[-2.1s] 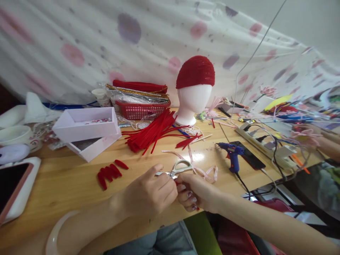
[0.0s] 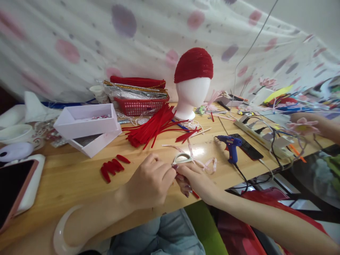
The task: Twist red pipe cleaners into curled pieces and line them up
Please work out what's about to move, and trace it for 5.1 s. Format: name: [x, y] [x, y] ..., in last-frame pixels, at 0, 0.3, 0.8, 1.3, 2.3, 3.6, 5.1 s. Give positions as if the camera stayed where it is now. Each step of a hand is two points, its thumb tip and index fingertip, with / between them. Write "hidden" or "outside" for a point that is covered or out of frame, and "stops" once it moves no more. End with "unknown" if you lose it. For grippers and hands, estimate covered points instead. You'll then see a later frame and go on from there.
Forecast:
folded red pipe cleaner: [175, 169] [176, 169] [179, 190] [178, 175] [180, 178] [184, 175] [173, 183]
left hand: [171, 174]/[169, 183] [171, 174]/[171, 185] [177, 195]/[175, 196] [175, 178]/[174, 191] [183, 180]/[181, 189] [179, 169]/[174, 172] [181, 173]/[164, 177]
right hand: [171, 167]/[181, 177] [175, 165]/[180, 178] [177, 192]/[190, 197] [178, 169]/[182, 184] [183, 175]/[185, 190] [197, 174]/[185, 194] [175, 193]/[186, 209]

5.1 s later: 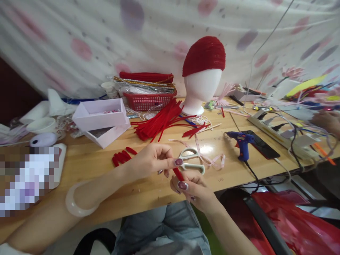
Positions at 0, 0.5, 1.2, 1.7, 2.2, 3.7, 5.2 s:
folded red pipe cleaner: [178, 174] [172, 169] [175, 175] [176, 175] [179, 165] [167, 147] [169, 159]
scissors with pale handles: [186, 162] [186, 162] [186, 162] [186, 162] [186, 162] [195, 152] [191, 169]
left hand: [186, 165]/[169, 169] [178, 158]/[165, 159] [181, 162]/[169, 165] [185, 160]/[169, 166] [179, 160]/[171, 164] [175, 146]/[175, 159] [177, 159]/[182, 165]
right hand: [179, 184]/[190, 200] [176, 177]/[177, 191] [176, 187]/[178, 196] [179, 188]/[182, 197] [184, 167]/[175, 176] [199, 160]/[199, 154] [186, 174]/[190, 156]

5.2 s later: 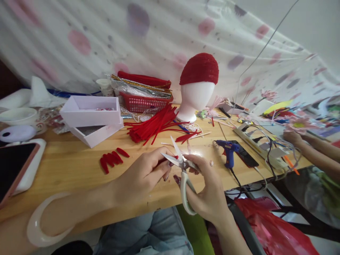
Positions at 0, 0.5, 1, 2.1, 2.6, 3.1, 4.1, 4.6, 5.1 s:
folded red pipe cleaner: [164, 161] [162, 163] [171, 171] [172, 162] [170, 151] [151, 144] [161, 163] [162, 161] [160, 166]
scissors with pale handles: [184, 172] [190, 176] [209, 165] [191, 179] [191, 169] [232, 153] [180, 165] stops
left hand: [172, 162]/[176, 168] [173, 162]/[173, 171] [173, 168]/[171, 180] [177, 162]/[179, 170] [177, 151]/[178, 158] [156, 142]/[155, 150] [171, 162]/[168, 171] [170, 156]/[158, 161] [169, 159]/[156, 162]
right hand: [179, 177]/[184, 159] [182, 178]/[186, 162] [195, 167]/[196, 156] [180, 184]/[182, 166] [182, 174]/[183, 158] [208, 154]/[214, 148] [173, 159]/[175, 169] [170, 166]/[170, 178] [160, 172]/[162, 188]

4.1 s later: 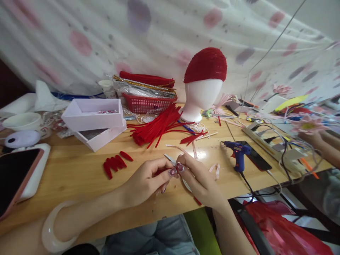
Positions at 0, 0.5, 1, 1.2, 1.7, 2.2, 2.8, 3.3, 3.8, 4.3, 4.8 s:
folded red pipe cleaner: [166, 170] [167, 167] [165, 172] [167, 171] [166, 169] [165, 171] [163, 173] [168, 171] [166, 173] [174, 176] [175, 181]
left hand: [177, 170]/[174, 180] [176, 163]/[163, 167] [175, 166]/[161, 168] [178, 170]/[166, 174] [175, 168]/[166, 174] [171, 163]/[158, 170] [167, 157]/[156, 171] [165, 158]/[165, 179] [162, 158]/[163, 175] [171, 162]/[164, 173] [177, 168]/[178, 174]
right hand: [179, 166]/[181, 176] [176, 173]/[176, 185] [165, 179]/[167, 196] [168, 177]/[168, 196] [173, 177]/[168, 187] [169, 180]/[165, 191] [164, 183]/[164, 197] [166, 182]/[166, 196] [165, 185]/[169, 199] [178, 187]/[179, 201] [178, 193]/[179, 209]

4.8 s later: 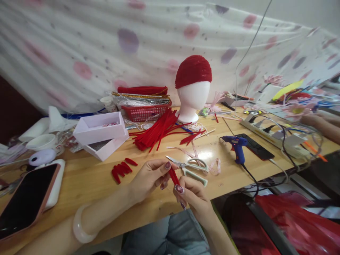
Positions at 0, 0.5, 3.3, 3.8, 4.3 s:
folded red pipe cleaner: [174, 176] [169, 171] [114, 178] [118, 175] [117, 175]
left hand: [173, 164]/[176, 170] [160, 156]/[160, 157] [126, 172]/[119, 160] [130, 170]/[121, 157] [128, 169]/[121, 157]
right hand: [177, 185]/[181, 201] [172, 180]/[179, 195] unknown

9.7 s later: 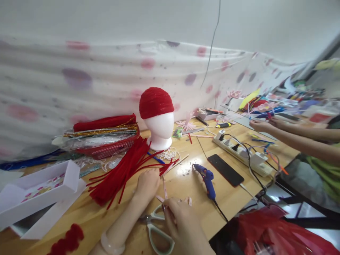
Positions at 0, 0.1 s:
right hand: [166, 208]/[162, 213] [167, 204]/[163, 206]

